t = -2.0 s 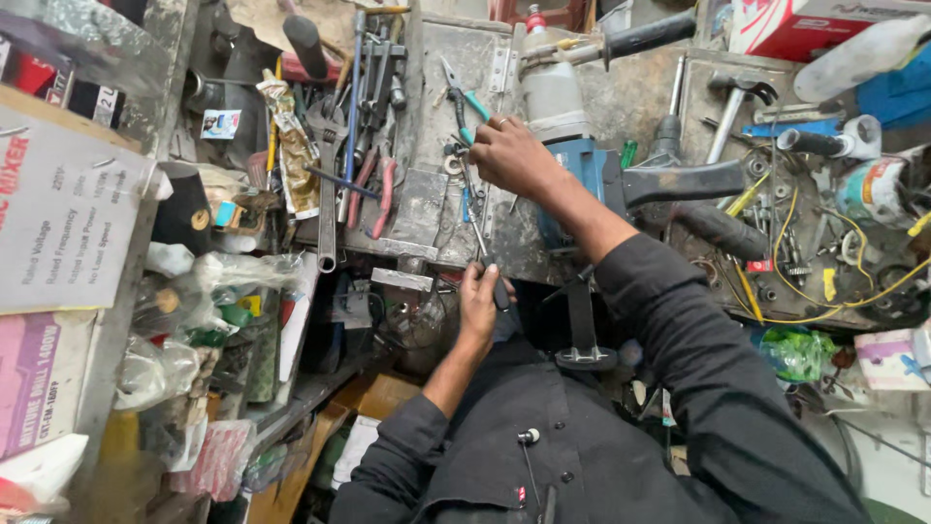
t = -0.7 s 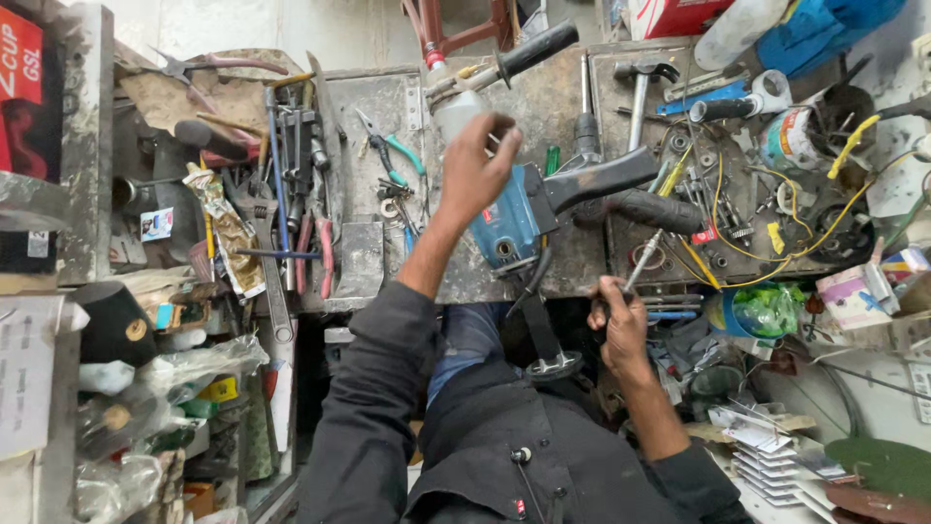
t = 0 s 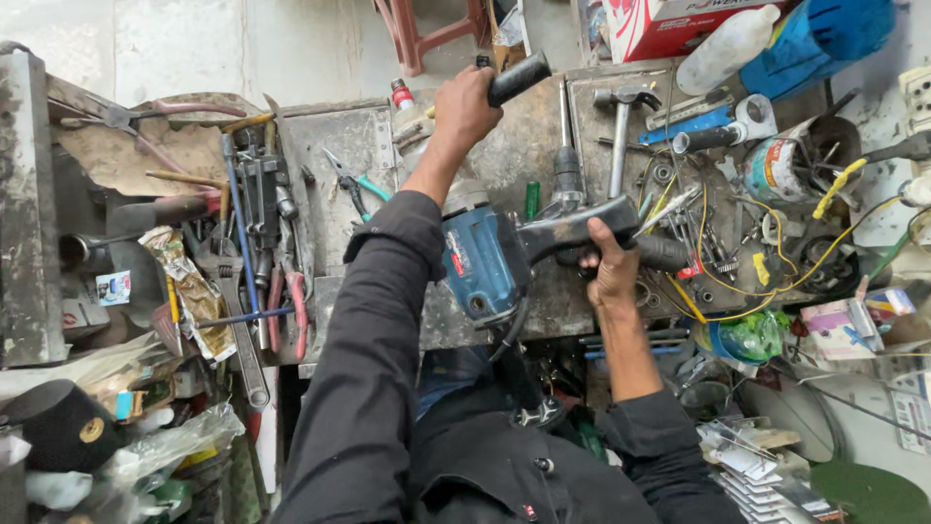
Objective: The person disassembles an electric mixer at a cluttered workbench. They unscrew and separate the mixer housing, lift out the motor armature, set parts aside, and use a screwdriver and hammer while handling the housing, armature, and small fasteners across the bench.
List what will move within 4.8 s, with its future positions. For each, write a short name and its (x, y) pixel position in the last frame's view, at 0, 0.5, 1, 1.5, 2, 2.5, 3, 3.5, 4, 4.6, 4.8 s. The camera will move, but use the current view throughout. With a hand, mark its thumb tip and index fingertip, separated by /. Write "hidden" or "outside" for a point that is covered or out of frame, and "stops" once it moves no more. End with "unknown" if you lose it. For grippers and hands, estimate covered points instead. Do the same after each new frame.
blue and silver electric mixer: (473, 223) (502, 209) (469, 213) (456, 215) (447, 217) stops
black-handled screwdriver: (636, 233) (587, 247) (371, 301) (368, 312) (501, 259) (522, 249) (524, 245) (519, 248) (524, 258) stops
left hand: (496, 101)/(495, 81) (519, 73)/(506, 67) (322, 161)/(312, 131) (275, 249)/(278, 237) (431, 238)/(404, 208) (478, 236)/(430, 183) (478, 238)/(430, 185) (477, 236)/(429, 183) (523, 314)/(521, 244) (520, 298)/(519, 240) (514, 297)/(517, 240)
right hand: (593, 223)/(595, 218) (521, 252)/(550, 229) (382, 316)/(387, 276) (377, 339)/(373, 296) (506, 267)/(502, 247) (529, 248)/(520, 252) (539, 241)/(525, 248) (525, 252)/(531, 238) (517, 263)/(535, 252) (526, 282)/(542, 269) (539, 279)/(543, 270)

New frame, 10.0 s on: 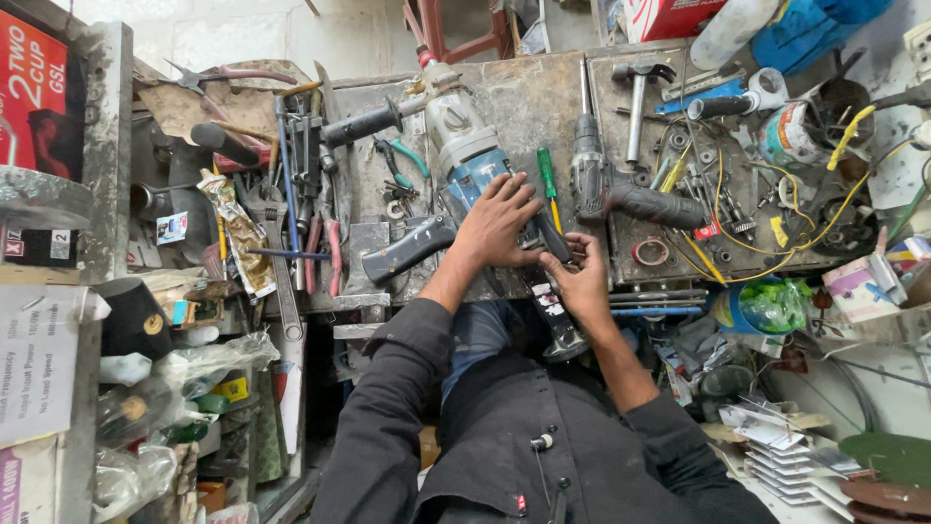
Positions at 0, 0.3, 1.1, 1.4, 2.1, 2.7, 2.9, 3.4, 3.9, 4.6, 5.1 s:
right hand: (554, 255)/(565, 243) (561, 250)/(563, 246) (564, 245)/(562, 251) (572, 245)/(558, 256) (569, 250)/(566, 245) (552, 260)/(568, 245) (570, 244)/(553, 256) (556, 254)/(570, 240) (570, 246)/(569, 243) (561, 252)/(565, 245) (560, 245)/(552, 246)

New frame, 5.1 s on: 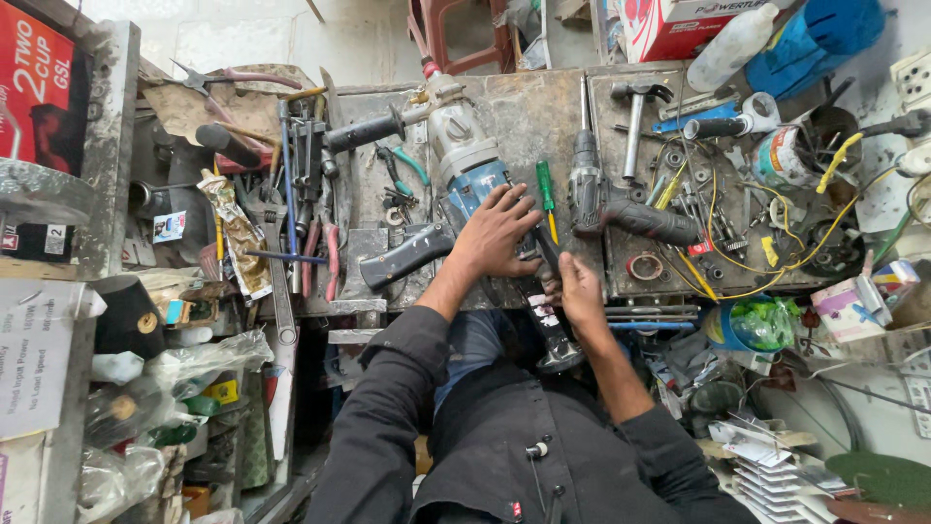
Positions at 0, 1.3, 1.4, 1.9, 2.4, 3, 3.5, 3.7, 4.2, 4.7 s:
black-handled screwdriver: (541, 234) (543, 235) (543, 235) (546, 241) (552, 247) (569, 266) (561, 268) (535, 265) (506, 240) (507, 239)
left hand: (536, 267)/(537, 214) (539, 266)/(537, 214) (535, 267)/(537, 215) (536, 266)/(539, 218) (515, 205)/(513, 169) (515, 220)/(525, 214) (383, 194)/(391, 192) (381, 188)/(387, 188) (459, 213)/(450, 213) (503, 219)/(487, 226)
right hand: (557, 257)/(549, 258) (544, 262)/(558, 248) (553, 259)/(553, 255) (554, 266)/(563, 261) (563, 271)/(566, 268) (584, 286)/(575, 273) (564, 289)/(559, 271) (536, 283)/(534, 272) (506, 249)/(503, 257) (504, 242)/(498, 254)

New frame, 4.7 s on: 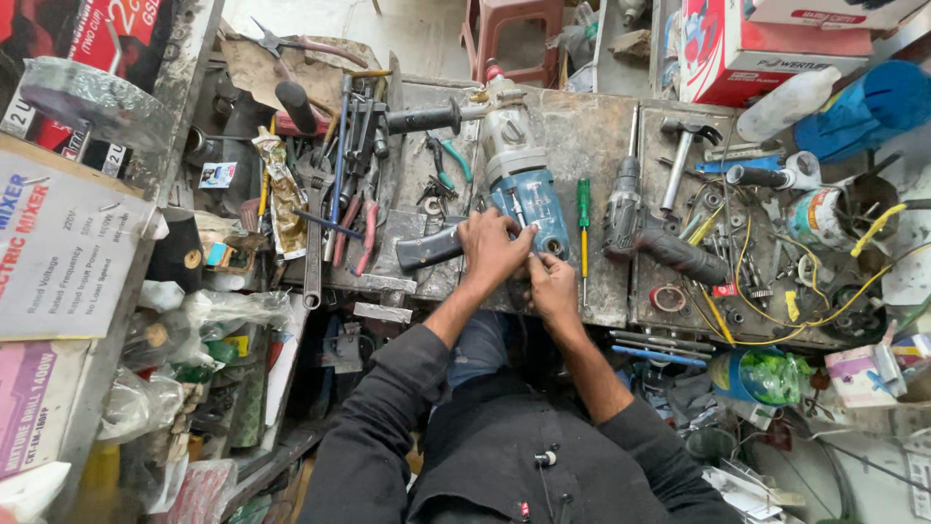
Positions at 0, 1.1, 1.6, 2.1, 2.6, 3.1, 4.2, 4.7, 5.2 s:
left hand: (535, 231)/(517, 236) (530, 277)/(518, 280) (528, 283)/(532, 279) (527, 280)/(536, 283) (526, 268)/(534, 282) (527, 269)/(534, 288) (537, 272)/(536, 287) (543, 272)/(525, 279) (543, 272)/(532, 271)
right hand: (530, 254)/(522, 264) (530, 295)/(538, 265) (543, 300)/(554, 268) (555, 284)/(558, 275) (531, 292)/(546, 286) (538, 291)/(535, 295) (533, 292)/(548, 286) (530, 294)/(543, 290) (530, 296)/(551, 296)

